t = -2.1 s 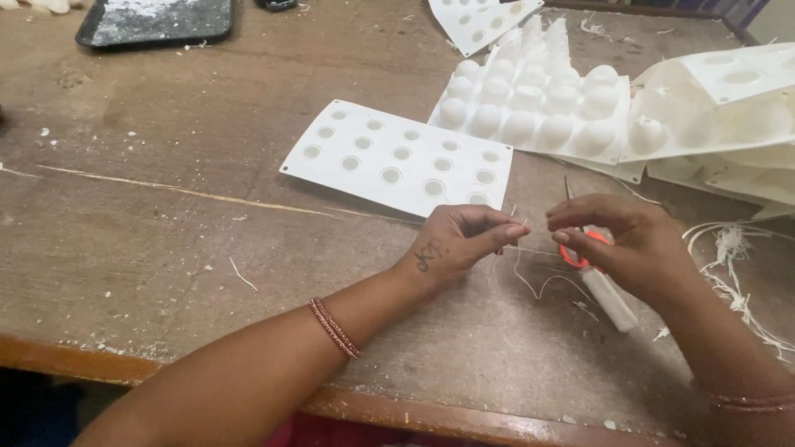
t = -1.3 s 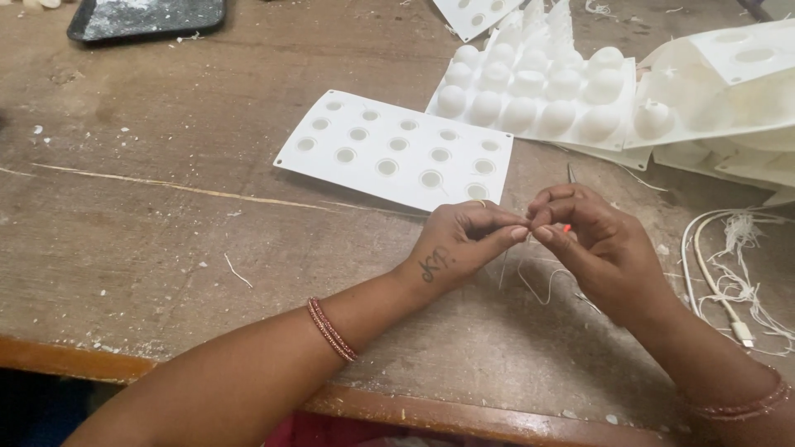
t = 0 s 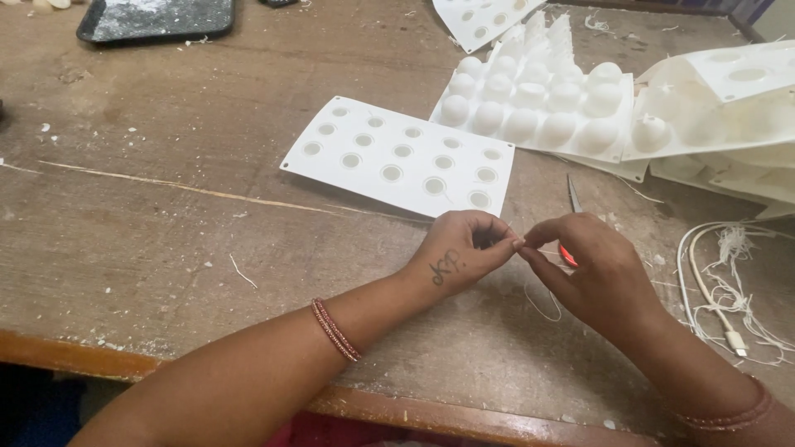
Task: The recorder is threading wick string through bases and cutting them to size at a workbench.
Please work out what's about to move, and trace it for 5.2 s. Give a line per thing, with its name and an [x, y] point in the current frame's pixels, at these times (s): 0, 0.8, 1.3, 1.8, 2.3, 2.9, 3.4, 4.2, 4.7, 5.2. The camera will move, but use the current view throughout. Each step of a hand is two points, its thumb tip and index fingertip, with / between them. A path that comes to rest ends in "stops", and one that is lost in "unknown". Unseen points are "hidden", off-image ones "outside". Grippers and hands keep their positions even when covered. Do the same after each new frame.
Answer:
long metal needle: [497, 242] [505, 236] [506, 242] [530, 246] [534, 247] [533, 247] [534, 248] [539, 233] [535, 237] [532, 235]
white wick string: [530, 288] [547, 286] [548, 283] [552, 283] stops
left hand: [519, 242]/[512, 248] [520, 232]/[517, 238] [515, 237]/[525, 230] [525, 247]/[529, 237] [527, 251]/[533, 240] [527, 250]/[532, 241] [530, 253]/[534, 243] [531, 249]/[534, 238] [531, 251]/[529, 238] [513, 237]/[504, 233]
right hand: [522, 253]/[535, 242] [527, 243]/[529, 235] [547, 233]/[546, 229] [555, 231]/[544, 227] [553, 230]/[544, 231] [550, 229]/[544, 228] [550, 232]/[541, 230] [547, 233]/[535, 236] [541, 245]/[525, 247] [541, 246]/[532, 241]

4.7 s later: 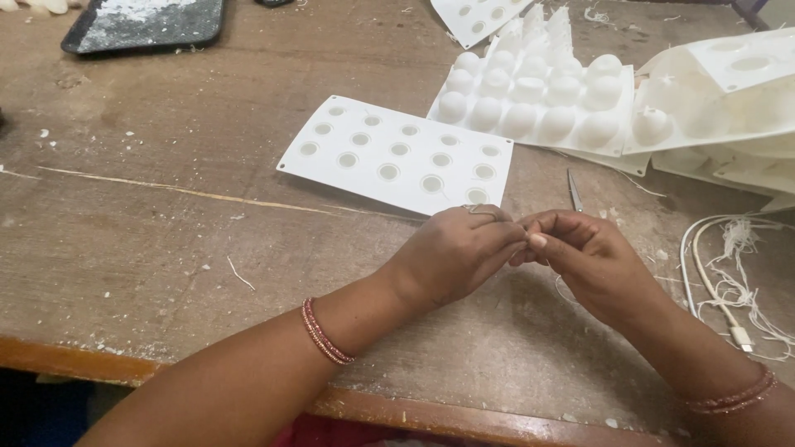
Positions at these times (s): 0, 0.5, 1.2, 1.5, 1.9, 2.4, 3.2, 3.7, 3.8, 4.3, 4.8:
long metal needle: [532, 236] [528, 234] [545, 209] [559, 192] [555, 192] [553, 196] [549, 203] [539, 206] [535, 213] [544, 205] [519, 219]
left hand: [527, 251]/[525, 237] [509, 236]/[499, 233] [486, 234]/[480, 232] outside outside [360, 427]/[378, 411] [337, 443]/[363, 421] outside/[514, 408] [479, 437]/[515, 383] [427, 228]/[434, 182] [446, 196]/[447, 170]
right hand: [537, 244]/[521, 247] [538, 245]/[529, 240] [539, 235]/[534, 228] [553, 231]/[551, 221] [552, 231]/[550, 222] [552, 236]/[550, 226] [551, 237]/[547, 228] [539, 245]/[535, 240] [537, 248]/[535, 243] [546, 240]/[542, 235] [530, 258]/[523, 244]

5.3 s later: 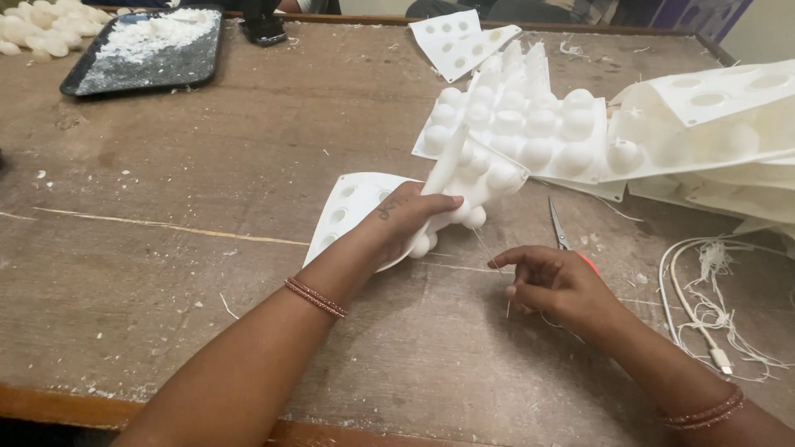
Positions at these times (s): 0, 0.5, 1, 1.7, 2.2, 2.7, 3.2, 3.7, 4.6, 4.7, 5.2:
white silicone mold with fifteen small cavities: [416, 199] [417, 207] [420, 208] [427, 222] [441, 224] [456, 239] [451, 235] [454, 237] [452, 239] [456, 240] [456, 233]
long metal needle: [491, 255] [491, 254] [491, 255] [494, 260] [504, 271] [504, 250] [504, 226] [510, 239] [516, 242] [535, 232] [605, 239]
white wick string: [512, 307] [505, 303] [507, 303] [499, 299] [547, 314] [578, 331] [578, 331] [557, 298] [523, 247] [520, 241] [532, 307]
left hand: [461, 200]/[459, 215] [468, 208]/[463, 218] [472, 214]/[466, 221] [490, 250]/[495, 217] [488, 252]/[498, 214] [494, 282]/[506, 257] [486, 253]/[502, 240] [492, 261]/[503, 247] [486, 286]/[503, 257] [485, 292]/[502, 261] [489, 283]/[507, 245]
right hand: [507, 293]/[494, 269] [504, 289]/[492, 263] [512, 288]/[496, 263] [513, 290]/[493, 264] [506, 264]/[508, 254] [591, 229]/[590, 220] [529, 250]/[529, 232] [518, 242]/[512, 235] [526, 232]/[522, 231] [546, 221]/[545, 223] [604, 240]/[607, 228]

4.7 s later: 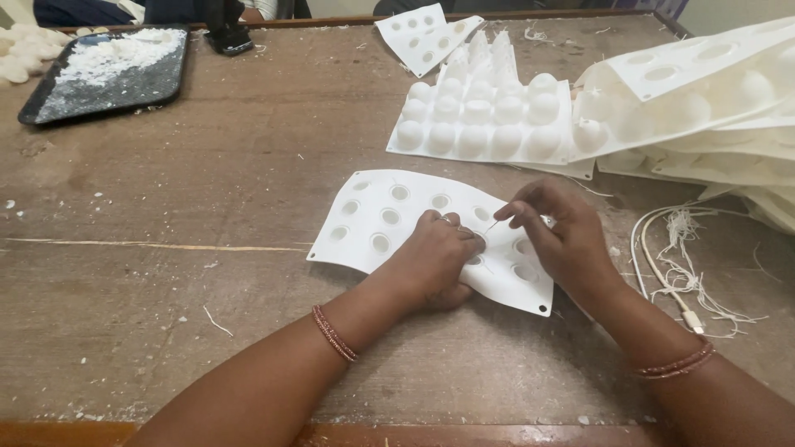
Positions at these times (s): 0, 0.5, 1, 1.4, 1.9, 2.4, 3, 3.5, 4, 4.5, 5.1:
white silicone mold with fifteen small cavities: [429, 233] [428, 226] [414, 212] [415, 211] [405, 208] [397, 208] [391, 205] [389, 204] [383, 200] [389, 201] [396, 202]
long metal needle: [502, 220] [573, 221] [573, 234] stops
orange-handled scissors: [539, 233] [539, 233] [539, 233] [539, 233] [543, 234] [543, 235] [545, 231] [595, 177] [568, 236] [534, 253] [499, 248]
white wick string: [489, 230] [506, 294] [477, 255] stops
left hand: [460, 282]/[475, 250] [463, 273]/[478, 235] [452, 236]/[460, 215] [460, 232]/[461, 213] [450, 222]/[451, 204] [439, 218]/[443, 199] [446, 216]/[439, 201] [440, 215]/[436, 199] [437, 208]/[431, 197] [443, 214]/[439, 201] [452, 221]/[447, 200]
right hand: [513, 208]/[511, 209] [572, 222]/[575, 210] [483, 273]/[485, 273] [483, 287]/[485, 286] [538, 252]/[566, 265] [535, 255]/[556, 237] [553, 246]/[555, 220] [589, 198]/[590, 182] [588, 261]/[565, 238] [547, 276]/[561, 246] [513, 266]/[529, 241]

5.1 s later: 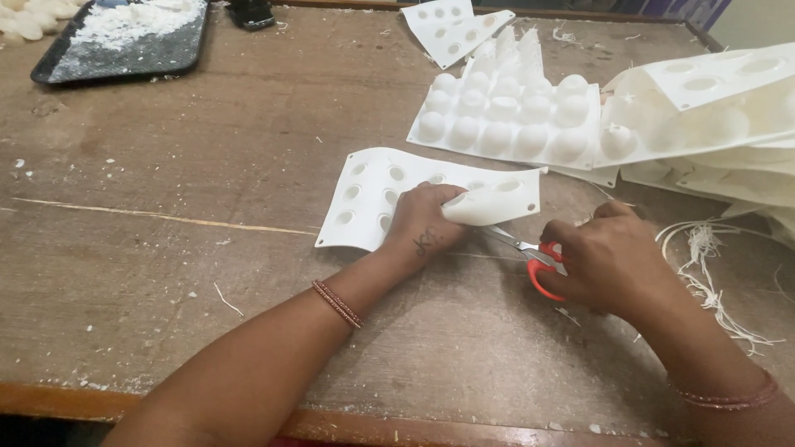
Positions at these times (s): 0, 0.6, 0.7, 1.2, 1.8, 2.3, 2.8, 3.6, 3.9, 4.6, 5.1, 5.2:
white silicone mold with fifteen small cavities: [426, 196] [365, 117] [307, 109] [269, 122] [364, 188] stops
long metal needle: [596, 243] [596, 243] [596, 243] [596, 243] [596, 243] [596, 243] [596, 243] [597, 233] [526, 240] [486, 232] [524, 244] [530, 244]
orange-handled scissors: [528, 250] [550, 242] [555, 243] [582, 225] [558, 240] [585, 219] [553, 216] stops
white spool of wick thread: [603, 291] [603, 291] [603, 291] [603, 291] [603, 291] [603, 291] [603, 291] [603, 291] [603, 291] [589, 287] [563, 276] [559, 279]
left hand: [477, 220]/[473, 199] [375, 108]/[372, 108] [297, 70]/[288, 66] [301, 114]/[284, 98] [505, 233]/[486, 210] [490, 230]/[490, 227] [491, 236]/[489, 233] [505, 234]/[506, 224] [524, 248]/[523, 242] [500, 222]/[485, 180] [535, 279]/[539, 260] [541, 285]/[540, 264]
right hand: [535, 270]/[553, 247] [553, 257]/[568, 230] [558, 259]/[578, 228] [584, 241]/[608, 240] [563, 258]/[584, 258] [592, 236]/[605, 234] [607, 223]/[621, 222] [595, 228]/[599, 224] [541, 262]/[543, 260] [582, 301]/[593, 264] [565, 289]/[539, 240] [556, 289]/[537, 248]

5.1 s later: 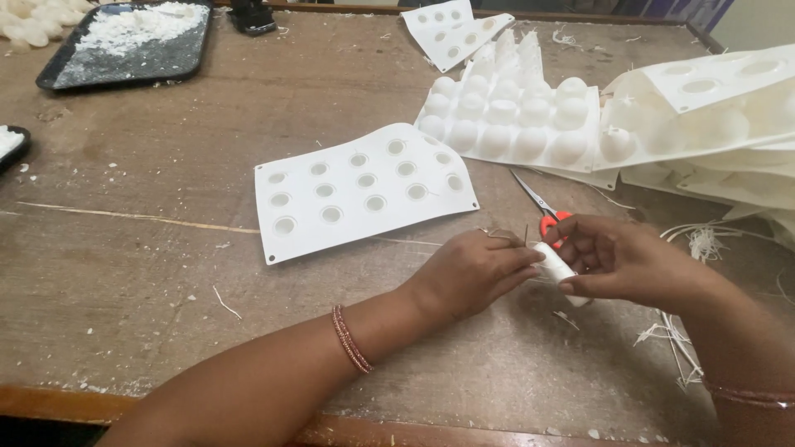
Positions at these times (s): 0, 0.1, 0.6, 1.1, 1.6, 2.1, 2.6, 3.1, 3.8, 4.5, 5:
long metal needle: [524, 242] [530, 243] hidden hidden hidden [516, 267] [478, 244] [430, 244] [407, 228] [453, 223] [486, 219]
white spool of wick thread: [560, 273] [556, 276] [576, 261] [603, 264] [552, 249] [585, 238] [668, 192] [696, 204] [641, 246] [658, 256] [658, 256]
white wick string: [539, 258] [538, 259] [535, 263] [576, 314] [520, 244] [553, 254] [550, 223] [558, 222] [507, 237] [510, 254] [536, 258]
left hand: [536, 277]/[539, 258] [541, 283]/[540, 262] [523, 235]/[518, 236] [495, 211]/[494, 205] [541, 283]/[529, 257] [536, 270]/[532, 269] [473, 235]/[468, 234] [461, 222]/[455, 224] [456, 216]/[452, 221] [509, 254]/[500, 258] [480, 213]/[494, 197]
right hand: [565, 287]/[540, 238] [557, 288]/[538, 246] [572, 276]/[572, 236] [593, 259]/[595, 230] [557, 271]/[550, 239] [598, 222]/[567, 208] [643, 204]/[624, 184] [661, 200]/[660, 204] [618, 254]/[639, 229] [513, 265]/[511, 253] [531, 257]/[533, 253]

